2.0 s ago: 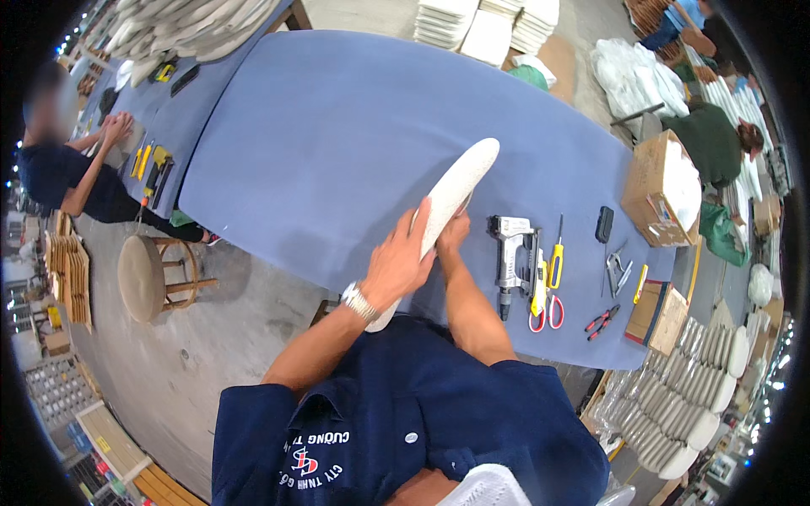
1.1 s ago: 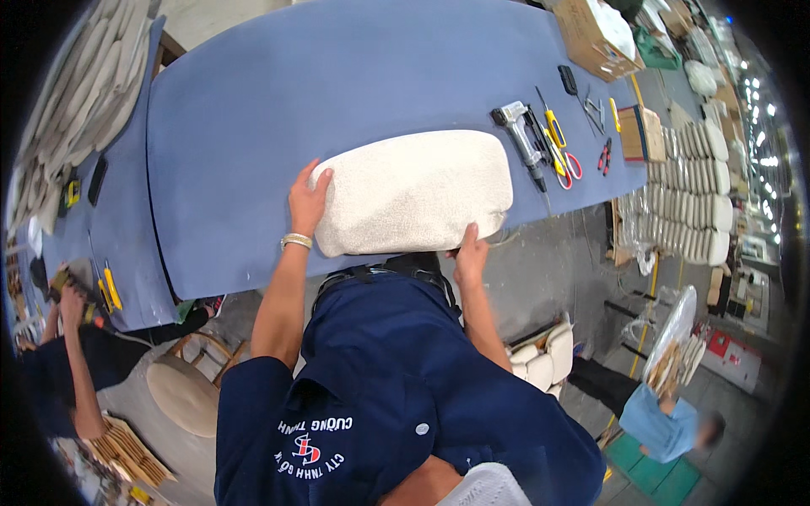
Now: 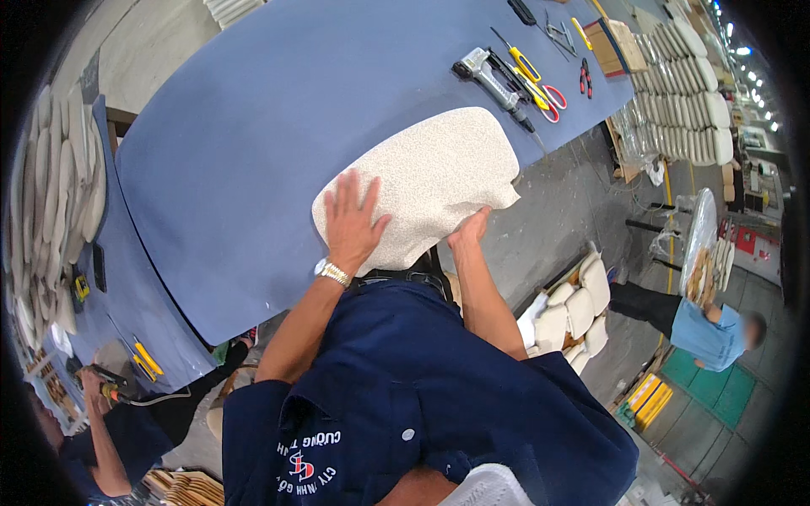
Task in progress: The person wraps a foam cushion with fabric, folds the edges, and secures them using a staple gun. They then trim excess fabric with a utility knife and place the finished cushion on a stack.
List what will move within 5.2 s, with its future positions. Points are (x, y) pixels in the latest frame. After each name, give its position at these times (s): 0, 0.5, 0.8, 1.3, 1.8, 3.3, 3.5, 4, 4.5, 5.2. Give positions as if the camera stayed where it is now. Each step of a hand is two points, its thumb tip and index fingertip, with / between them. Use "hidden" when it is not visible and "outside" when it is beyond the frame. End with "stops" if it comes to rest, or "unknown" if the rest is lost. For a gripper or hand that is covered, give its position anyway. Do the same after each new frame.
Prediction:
beige fabric-covered cushion: (416, 187) (416, 189) (413, 186) (413, 189) (414, 187) (371, 160) (371, 158) (370, 155) (372, 150) (382, 159)
left hand: (388, 216)/(373, 179) (426, 186)/(423, 147) (453, 199)/(458, 164) (437, 171)/(430, 134) (430, 200)/(441, 171) (374, 148)/(385, 158) (355, 125)/(381, 148) (367, 159)/(341, 139) (350, 145)/(316, 145) (427, 119)/(412, 98)
right hand: (488, 206)/(467, 202) (470, 214)/(447, 213) (459, 209)/(445, 206) (452, 203)/(443, 199) (454, 207)/(445, 201) (394, 134)/(392, 131) (394, 134)/(396, 128) (440, 159)/(441, 158) (500, 122)/(503, 113) (484, 94)/(490, 76)

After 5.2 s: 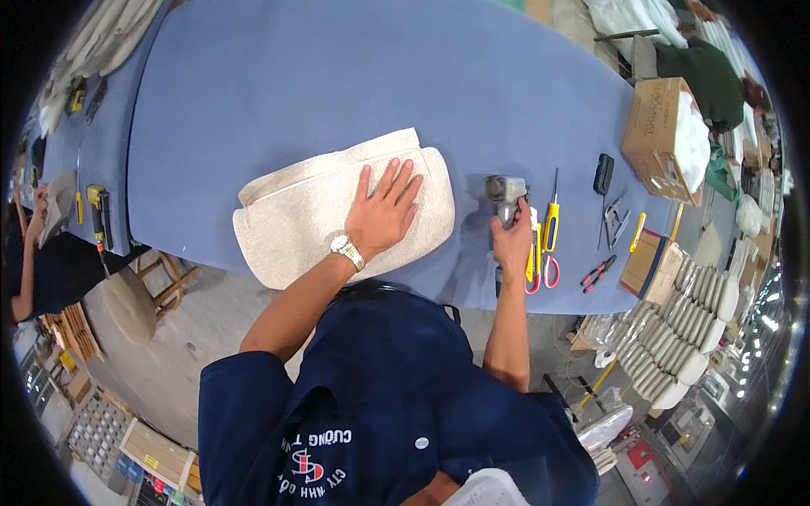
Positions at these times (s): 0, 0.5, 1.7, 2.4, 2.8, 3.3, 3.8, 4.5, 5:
beige fabric-covered cushion: (344, 213) (338, 218) (326, 215) (350, 220) (344, 227) (344, 220) (343, 221) (348, 203) (362, 226)
silver pneumatic staple gun: (508, 205) (461, 189) (492, 202) stops
left hand: (414, 207)/(419, 177) (418, 210)/(420, 178) (203, 271)/(232, 250) (296, 206)/(272, 180) (398, 227)/(382, 187) (395, 223)/(378, 182) (244, 225)/(240, 226) (340, 243)/(302, 209) (375, 267)/(362, 213)
right hand: (494, 218)/(516, 204) (453, 197)/(461, 198) (497, 151)/(476, 144) (442, 166)/(459, 161) (427, 166)/(445, 142) (389, 187)/(390, 153) (433, 170)/(455, 159) (464, 134)/(446, 138) (483, 178)/(467, 168)

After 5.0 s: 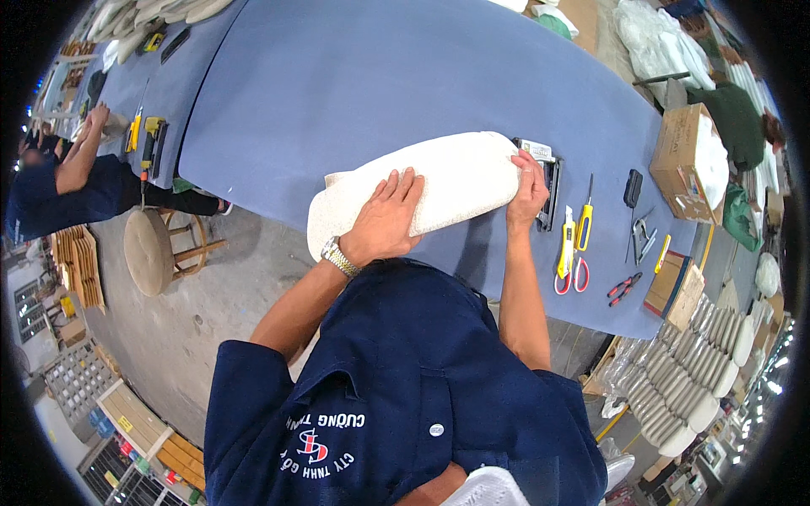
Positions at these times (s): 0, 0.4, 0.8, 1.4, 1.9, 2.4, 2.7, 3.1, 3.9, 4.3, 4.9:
beige fabric-covered cushion: (415, 191) (398, 162) (396, 155) (411, 155) (414, 159) (411, 156) (404, 168) (417, 168) (423, 174) (416, 216) (361, 112)
left hand: (420, 233)/(419, 176) (429, 180)/(420, 126) (420, 175)/(410, 142) (409, 169)/(411, 156) (420, 189)/(427, 160) (403, 195)/(397, 135) (386, 199)/(386, 154) (381, 203)/(388, 162) (485, 178)/(482, 143) (319, 227)/(315, 226) (326, 157)/(314, 133)
right hand: (530, 165)/(516, 158) (486, 113)/(485, 117) (456, 150)/(460, 120) (442, 162)/(425, 127) (437, 176)/(432, 151) (433, 169)/(424, 144) (439, 182)/(430, 153) (417, 194)/(403, 158) (510, 139)/(504, 135) (507, 193)/(508, 193) (407, 262)/(406, 233)

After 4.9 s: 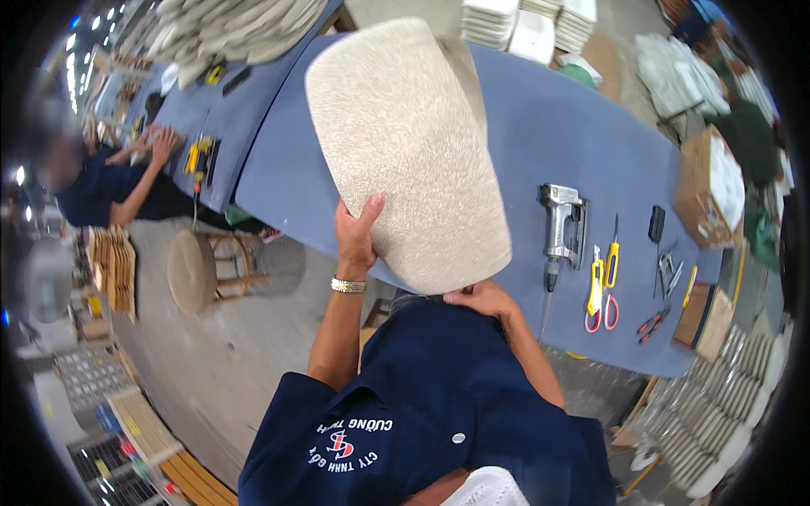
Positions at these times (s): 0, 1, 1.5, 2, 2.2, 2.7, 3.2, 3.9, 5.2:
beige fabric-covered cushion: (409, 158) (464, 257) (469, 265) (435, 207) (444, 222) (440, 226) (439, 227) (448, 224) (453, 248)
left hand: (379, 194)/(368, 175) (467, 220)/(471, 209) (400, 262)/(395, 251) (343, 248)/(313, 222) (376, 271)/(360, 230) (475, 234)/(467, 190) (434, 253)/(425, 207) (384, 267)/(367, 236) (355, 270)/(362, 261)
right hand: (446, 300)/(446, 274) (506, 234)/(483, 239) (557, 247)/(555, 229) (552, 168)/(541, 159) (536, 148)/(524, 149) (529, 152)/(513, 164) (530, 151)/(513, 166) (431, 214)/(444, 210) (541, 192)/(545, 187)

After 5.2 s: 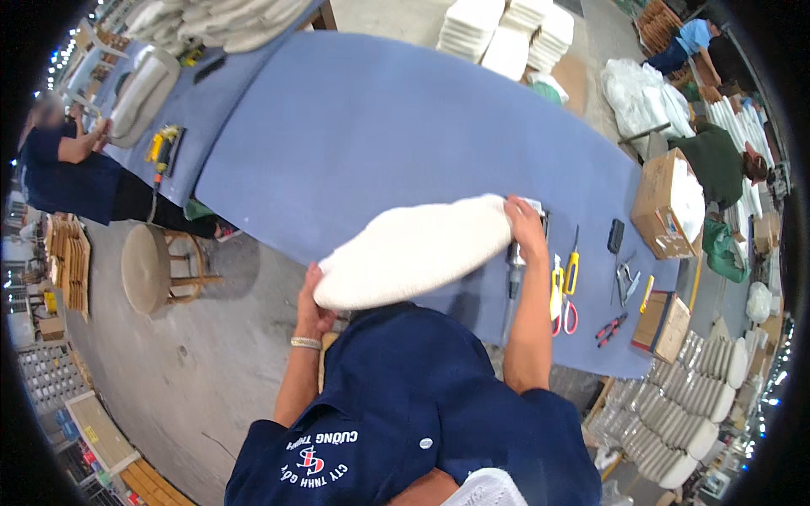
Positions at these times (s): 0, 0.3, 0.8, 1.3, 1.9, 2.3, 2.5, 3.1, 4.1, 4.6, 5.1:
beige fabric-covered cushion: (415, 253) (408, 245) (412, 267) (452, 363) (408, 446) (389, 467) (392, 482) (418, 505) (418, 505) (418, 505) hidden
left hand: (317, 269)/(323, 262) (277, 247)/(283, 222) (335, 149)/(347, 150) (529, 312)/(537, 297) (444, 465)/(442, 455) (446, 482)/(446, 474) (499, 471)/(500, 465) (501, 458)/(504, 451) (453, 487)/(450, 483) (361, 473)/(359, 469) (333, 446)/(334, 446)
right hand: (506, 203)/(509, 199) (539, 287)/(546, 255) (466, 359)/(480, 343) (400, 451)/(417, 442) (370, 486)/(368, 478) (381, 490)/(371, 484) (389, 502)/(375, 496) (433, 485)/(433, 481) (489, 411)/(489, 406) (359, 403)/(357, 399) (363, 378)/(367, 375)

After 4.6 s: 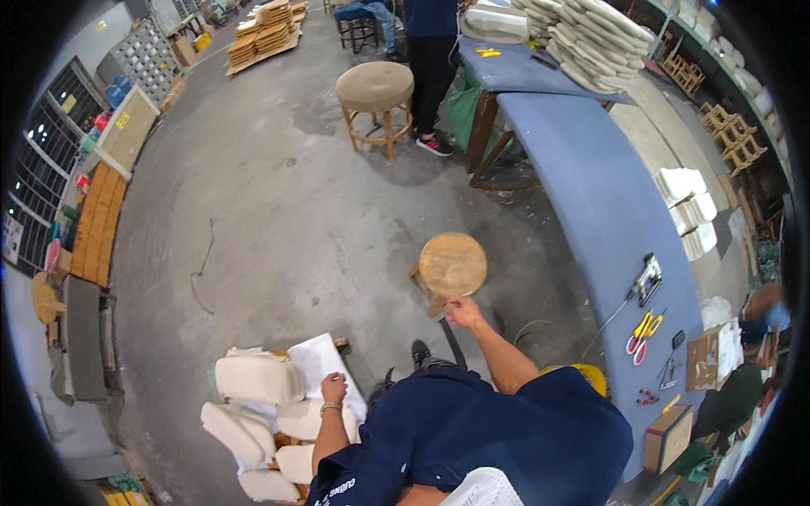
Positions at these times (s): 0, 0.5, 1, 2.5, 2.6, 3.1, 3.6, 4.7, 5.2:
beige fabric-covered cushion: (605, 18) (605, 18) (605, 18) (605, 18) (601, 9) (610, 17) (621, 41) (630, 202) (625, 191)
left hand: (342, 375)/(341, 372) (346, 332)/(343, 335) (328, 178)/(328, 178) (585, 13)/(596, 5) (584, 12)/(597, 7) (585, 5)/(599, 3) (588, 12)/(596, 7) (623, 207)/(626, 195) (636, 223)/(634, 210)
right hand: (448, 306)/(446, 305) (455, 301)/(457, 304) (438, 250)/(437, 255) (556, 190)/(570, 198) (555, 188)/(569, 197) (556, 183)/(570, 190) (553, 178)/(567, 183) (627, 284)/(636, 291) (638, 297)/(644, 304)

